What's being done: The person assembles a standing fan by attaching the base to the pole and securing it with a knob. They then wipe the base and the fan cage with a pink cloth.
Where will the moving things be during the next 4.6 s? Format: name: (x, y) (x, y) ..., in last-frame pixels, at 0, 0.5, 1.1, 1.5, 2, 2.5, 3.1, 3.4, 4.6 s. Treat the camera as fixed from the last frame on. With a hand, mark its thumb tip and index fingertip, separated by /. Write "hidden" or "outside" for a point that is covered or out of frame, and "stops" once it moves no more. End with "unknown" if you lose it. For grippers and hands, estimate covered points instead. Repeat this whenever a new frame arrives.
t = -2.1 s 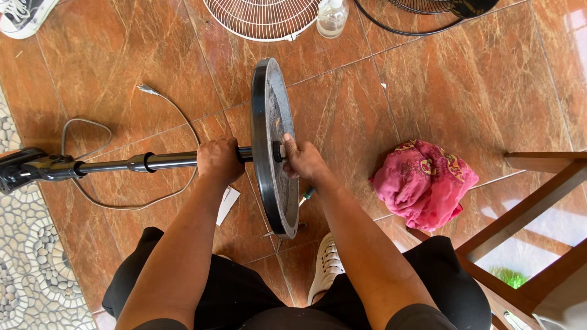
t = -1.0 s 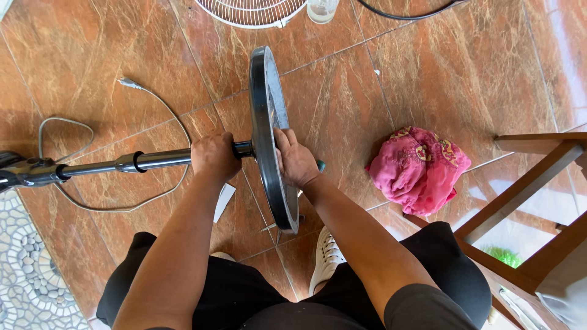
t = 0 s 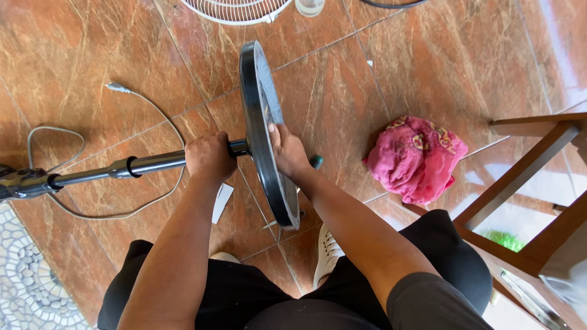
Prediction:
black standing fan with round base: (160, 162) (162, 161) (161, 162) (164, 161) (167, 165) (171, 172) (175, 171) (171, 167) (161, 171)
left hand: (229, 152)/(223, 148) (229, 151)/(226, 146) (231, 155)/(229, 149) (230, 153)/(229, 148) (236, 154)/(235, 147) (237, 169)/(242, 163) (242, 166)/(244, 156) (244, 165)/(247, 154) (234, 167)/(237, 157)
right hand: (270, 125)/(272, 131) (269, 121)/(270, 132) (270, 139)/(270, 132) (268, 129)/(270, 134) (276, 134)/(275, 148) (279, 162)/(280, 152) (284, 146)/(281, 149) (298, 134)/(288, 143) (315, 146)/(300, 151)

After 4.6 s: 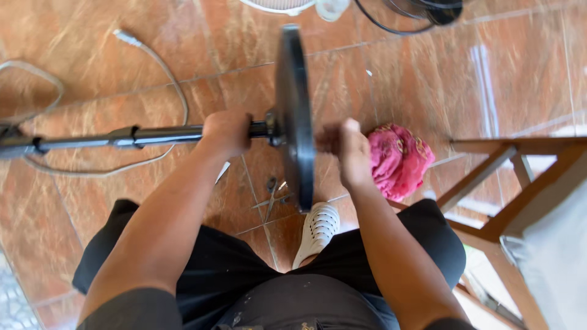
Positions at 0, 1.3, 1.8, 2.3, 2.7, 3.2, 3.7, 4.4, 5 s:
black standing fan with round base: (169, 135) (172, 152) (184, 154) (165, 154) (128, 135) (150, 110) (161, 108) (152, 101) (130, 69)
left hand: (244, 142)/(247, 133) (247, 149)/(249, 142) (41, 146)/(57, 151) (55, 141)/(61, 145) outside outside/(12, 25) (105, 24)/(111, 44) (97, 19)/(108, 44) outside
right hand: (334, 128)/(316, 132) (288, 136)/(281, 136) (292, 128)/(280, 132) (308, 132)/(310, 124) (316, 114)/(319, 111) (268, 128)/(264, 134) (257, 126)/(258, 130) (252, 155)/(256, 164) (239, 154)/(245, 154)

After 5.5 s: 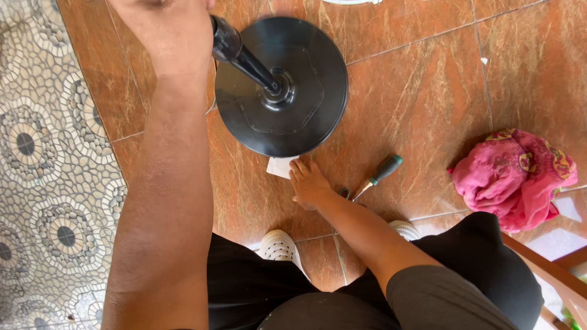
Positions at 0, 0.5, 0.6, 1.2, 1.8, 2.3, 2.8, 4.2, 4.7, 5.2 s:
black standing fan with round base: (231, 48) (251, 39) (248, 38) outside (228, 19) (241, 83) outside (255, 38) (252, 45) (256, 53)
pink patterned cloth: (512, 179) (512, 179) (512, 179) (541, 185) (492, 167) hidden hidden (276, 201) (246, 119) (221, 121)
white packaging card: (281, 167) (298, 220) (294, 220) (287, 210) stops
right hand: (291, 200)/(287, 170) (300, 239)/(308, 229) (307, 222)/(313, 215) (457, 141)/(478, 124) (463, 81)/(468, 36) outside (245, 46)/(230, 33) (279, 100)/(287, 85) (208, 45)/(205, 12) (212, 22)/(214, 12)

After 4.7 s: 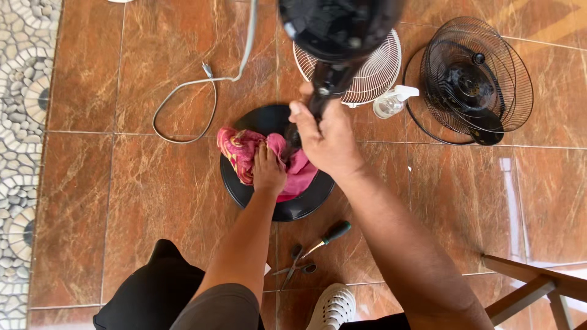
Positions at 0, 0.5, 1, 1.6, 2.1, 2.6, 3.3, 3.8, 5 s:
black standing fan with round base: (312, 112) (304, 117) (294, 114) (264, 115) (289, 127) (275, 121) (299, 93) (337, 125) (347, 161)
pink patterned cloth: (266, 163) (236, 161) (332, 212) (327, 133) (299, 113) (262, 223) (369, 142) (453, 121) (388, 160)
left hand: (281, 158)/(270, 142) (246, 156)/(232, 154) (335, 205)/(330, 187) (320, 103)/(315, 108) (323, 113)/(317, 112) (303, 115)/(297, 116) (324, 125)/(324, 98) (276, 55)/(273, 37) unknown
right hand: (299, 103)/(307, 83) (301, 89)/(307, 84) (320, 178)/(328, 169) (313, 155)/(322, 130) (291, 128)/(298, 109) (300, 205)/(309, 192) (386, 134)/(401, 94) (488, 119)/(526, 53) (351, 169)/(417, 99)

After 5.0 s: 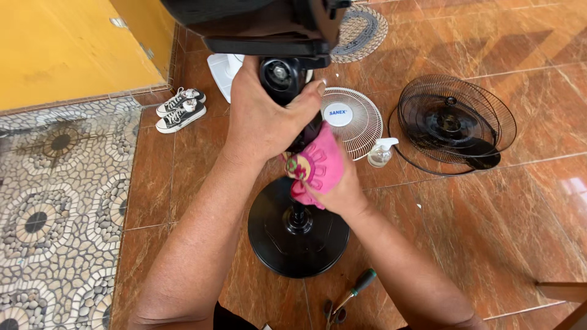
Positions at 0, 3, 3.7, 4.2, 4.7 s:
black standing fan with round base: (298, 174) (260, 230) (297, 177) (307, 173) (307, 173)
pink patterned cloth: (316, 167) (300, 202) (350, 316) outside outside
right hand: (299, 176)/(315, 135) (306, 223)/(307, 207) (355, 313)/(354, 303) outside outside

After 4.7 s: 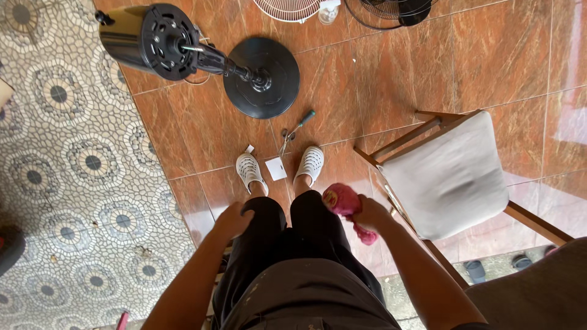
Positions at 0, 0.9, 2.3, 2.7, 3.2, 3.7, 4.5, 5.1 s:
black standing fan with round base: (235, 70) (235, 70) (195, 56) (194, 48) (176, 23) (167, 2) (170, 20) outside
pink patterned cloth: (347, 207) (301, 171) (205, 13) (177, 7) (194, 30) (203, 41) (161, 30) (223, 30)
left hand: (253, 210)/(243, 206) (247, 181)/(242, 179) (137, 18)/(115, 40) (140, 0)/(113, 23) (130, 5)/(105, 24) outside/(94, 26) outside/(101, 24) outside/(89, 26)
right hand: (346, 218)/(356, 201) (303, 178)/(308, 164) (191, 8)/(185, 5) (181, 11)/(175, 11) (209, 29)/(191, 17) (219, 36)/(204, 30) (176, 22)/(169, 26) (222, 39)/(215, 41)

